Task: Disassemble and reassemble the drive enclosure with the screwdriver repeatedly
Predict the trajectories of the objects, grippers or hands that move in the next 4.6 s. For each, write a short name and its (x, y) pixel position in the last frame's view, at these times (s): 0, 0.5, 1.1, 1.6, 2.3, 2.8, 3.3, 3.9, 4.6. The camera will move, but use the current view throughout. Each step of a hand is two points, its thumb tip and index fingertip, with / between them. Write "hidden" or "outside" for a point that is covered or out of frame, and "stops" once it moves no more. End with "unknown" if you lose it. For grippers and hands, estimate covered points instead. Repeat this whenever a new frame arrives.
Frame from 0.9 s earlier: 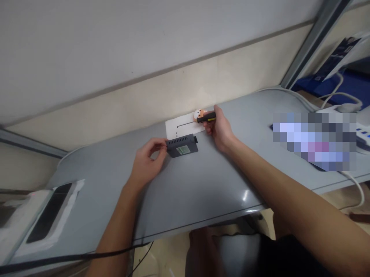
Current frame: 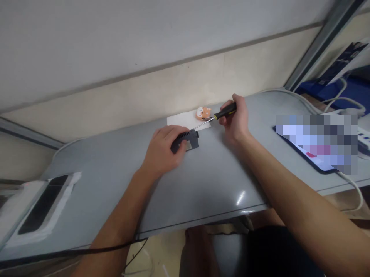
black and yellow screwdriver: (217, 116) (219, 115) (216, 118) (217, 118) (218, 114) (202, 122) (193, 128) stops
left hand: (184, 140)/(190, 132) (188, 140)/(194, 135) (189, 138)/(194, 134) (190, 138)/(195, 136) (185, 140)/(195, 137) (163, 135)/(171, 125) (166, 141)/(173, 129) (169, 142)/(176, 131) (169, 143)/(175, 132)
right hand: (237, 89)/(227, 109) (236, 90)/(229, 110) (233, 88)/(225, 112) (232, 89)/(225, 111) (238, 87)/(229, 107) (225, 93)/(211, 115) (210, 98)/(200, 121) (210, 98)/(200, 122) (208, 98)/(197, 123)

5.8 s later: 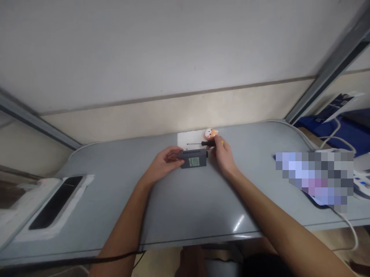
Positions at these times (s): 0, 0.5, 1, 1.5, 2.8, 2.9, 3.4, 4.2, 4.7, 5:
dark gray drive enclosure: (193, 158) (200, 159) (202, 163) (201, 158) (201, 156) (199, 158) (199, 158) (199, 157) (175, 161) (177, 162)
black and yellow screwdriver: (205, 143) (214, 138) (215, 139) (223, 138) (213, 143) (211, 144) (212, 144) (214, 141) (205, 146) (204, 147)
left hand: (185, 161)/(183, 150) (190, 157)/(191, 152) (197, 178)/(197, 153) (192, 157)/(193, 160) (181, 150)/(185, 151) (181, 150)/(184, 150) (183, 153)/(188, 154) (184, 157)/(188, 156) (160, 154)/(164, 153) (163, 156)/(167, 155)
right hand: (216, 135)/(208, 141) (229, 130)/(221, 136) (230, 129)/(221, 136) (240, 129)/(230, 136) (227, 128)/(218, 140) (228, 128)/(219, 140) (227, 130)/(218, 140) (230, 129)/(220, 138) (217, 135)/(210, 143) (215, 137)/(208, 146)

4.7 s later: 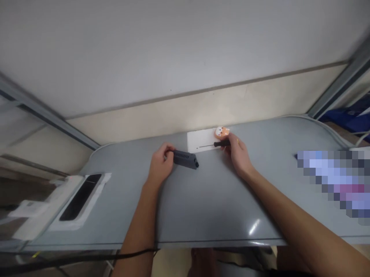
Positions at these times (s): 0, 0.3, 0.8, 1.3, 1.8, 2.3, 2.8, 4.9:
dark gray drive enclosure: (185, 159) (187, 161) (202, 161) (199, 158) (199, 157) (199, 158) (199, 158) (212, 160)
black and yellow screwdriver: (216, 144) (216, 145) (236, 140) (234, 141) (231, 142) (229, 144) (231, 143) hidden
left hand: (171, 153)/(175, 151) (174, 154)/(177, 153) (188, 157)/(190, 157) (198, 155)/(201, 150) (202, 158)/(203, 150) (202, 156)/(203, 150) (202, 156)/(204, 153) (207, 159)/(205, 152)
right hand: (230, 132)/(221, 141) (227, 134)/(220, 144) (259, 127)/(247, 136) (253, 128)/(244, 136) (250, 128)/(241, 137) (247, 129)/(239, 139) (247, 131)/(239, 139) unknown

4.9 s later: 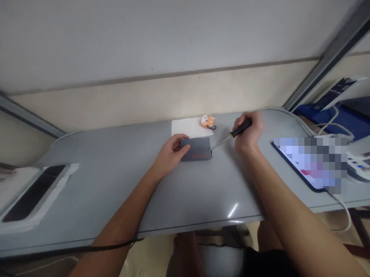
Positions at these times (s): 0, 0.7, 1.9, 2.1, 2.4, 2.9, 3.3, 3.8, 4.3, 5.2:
dark gray drive enclosure: (196, 149) (194, 150) (194, 150) (194, 150) (194, 149) (193, 149) (193, 149) (193, 149) (193, 149) (189, 157)
black and yellow screwdriver: hidden (214, 148) (204, 151) (210, 143) (215, 135) (218, 132) (221, 131) (217, 135) (218, 135) (222, 135)
left hand: (189, 147)/(188, 140) (180, 143)/(185, 141) (183, 142)/(188, 144) (192, 151)/(192, 151) (192, 151)/(193, 153) (182, 141)/(185, 144) (169, 138)/(172, 138) (176, 132)/(178, 133) (177, 136)/(180, 132) (184, 145)/(190, 135)

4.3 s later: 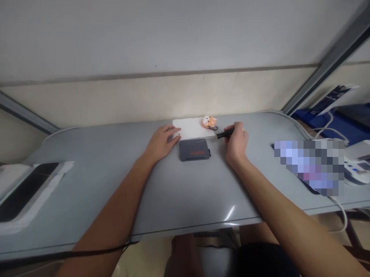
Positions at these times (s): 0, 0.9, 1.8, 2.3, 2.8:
dark gray drive enclosure: (194, 150) (189, 158) (186, 164) stops
left hand: (178, 136)/(180, 132) (185, 145)/(191, 135) (188, 144)/(191, 145) (191, 145)/(190, 146) (180, 137)/(180, 139)

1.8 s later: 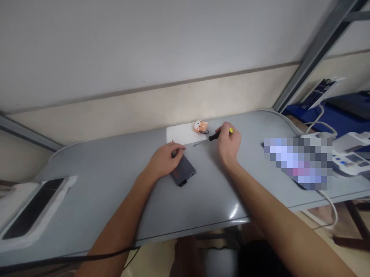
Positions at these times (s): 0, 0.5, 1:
black and yellow screwdriver: (212, 138) (205, 140) (205, 141)
left hand: (182, 150)/(186, 151) (185, 151)/(185, 151) (174, 144)/(175, 146)
right hand: (225, 125)/(217, 134) (218, 127)/(210, 135) (218, 128)/(210, 136)

